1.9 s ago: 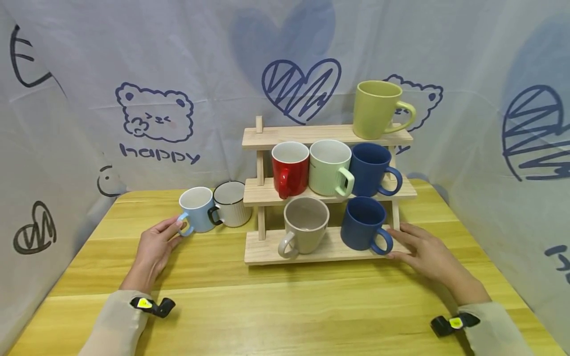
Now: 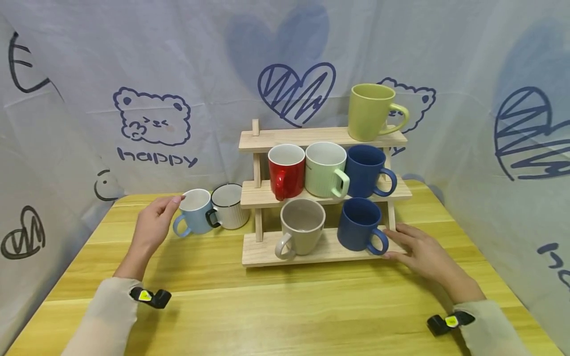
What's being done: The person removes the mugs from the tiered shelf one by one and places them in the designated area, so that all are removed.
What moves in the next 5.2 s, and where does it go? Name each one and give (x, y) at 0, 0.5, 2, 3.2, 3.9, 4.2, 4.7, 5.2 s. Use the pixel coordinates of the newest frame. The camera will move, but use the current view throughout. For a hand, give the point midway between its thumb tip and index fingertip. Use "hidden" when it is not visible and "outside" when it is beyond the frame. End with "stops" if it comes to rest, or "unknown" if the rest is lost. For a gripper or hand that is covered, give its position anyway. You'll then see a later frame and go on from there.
left hand: (184, 197) (214, 183) (317, 140) (382, 124) (408, 115) (406, 117) (392, 122) (381, 125)

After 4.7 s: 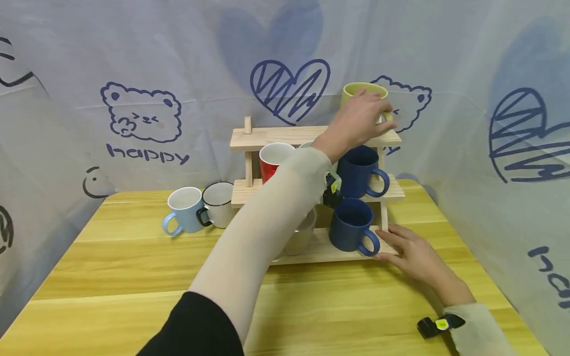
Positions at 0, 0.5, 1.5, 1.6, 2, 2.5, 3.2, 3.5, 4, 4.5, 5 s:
large yellow-green mug: (362, 102) (365, 104) (357, 109) (355, 109) (351, 110) (349, 111) (341, 114) (335, 114) (315, 106) (288, 105) (262, 109)
left hand: (387, 122) (374, 124) (345, 122) (342, 123) (331, 120) (327, 112) (316, 113) (310, 112) (289, 106) (262, 104) (233, 107)

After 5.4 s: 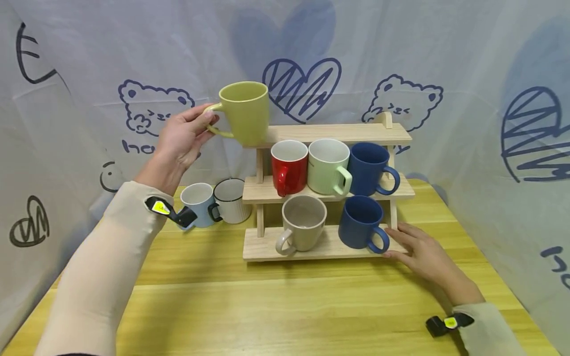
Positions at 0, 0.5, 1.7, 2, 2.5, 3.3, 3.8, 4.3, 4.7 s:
large yellow-green mug: (246, 113) (208, 129) (145, 167) (141, 178) (140, 192) (157, 203) (164, 203) stops
left hand: (218, 112) (181, 130) (121, 174) (117, 186) (119, 200) (137, 210) (146, 210) stops

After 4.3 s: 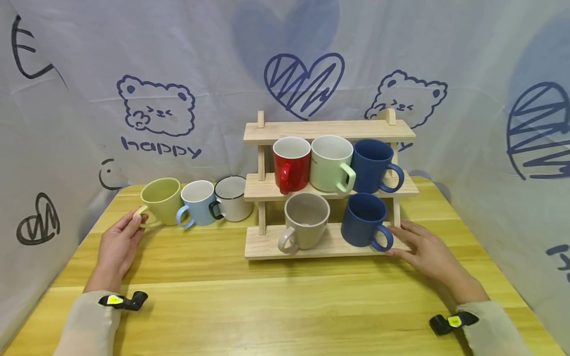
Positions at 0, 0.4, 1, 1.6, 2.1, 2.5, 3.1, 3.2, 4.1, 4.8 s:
left hand: (146, 210) (147, 210) (144, 209) (142, 203) (160, 200) (190, 196) (223, 194) (226, 194) (269, 181) (286, 181)

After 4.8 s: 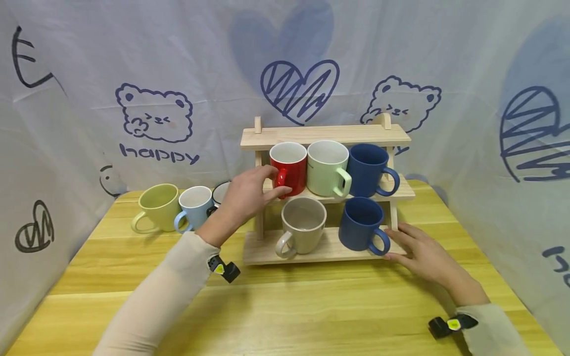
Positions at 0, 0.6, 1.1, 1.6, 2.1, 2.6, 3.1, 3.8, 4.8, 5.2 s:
red mug: (289, 168) (284, 169) (283, 169) (280, 168) (276, 169) (259, 164) (228, 162) (188, 168) (142, 168) (126, 173)
left hand: (282, 185) (270, 178) (267, 176) (263, 172) (258, 171) (240, 166) (209, 166) (169, 172) (125, 173) (107, 177)

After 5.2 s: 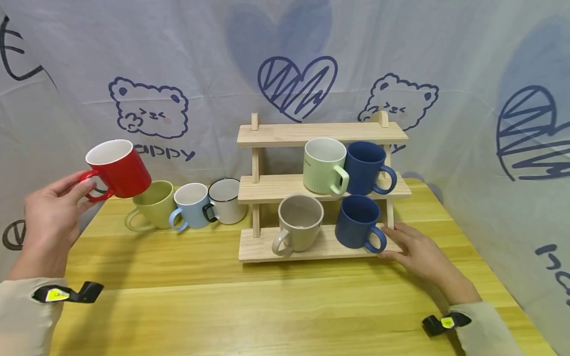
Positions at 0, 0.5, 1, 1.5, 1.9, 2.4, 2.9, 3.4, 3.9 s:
red mug: (119, 169) (106, 180) (98, 188) (105, 197) (108, 202) (113, 208) (117, 212) (119, 212) (115, 207)
left hand: (100, 174) (90, 184) (85, 194) (90, 203) (95, 208) (102, 212) stops

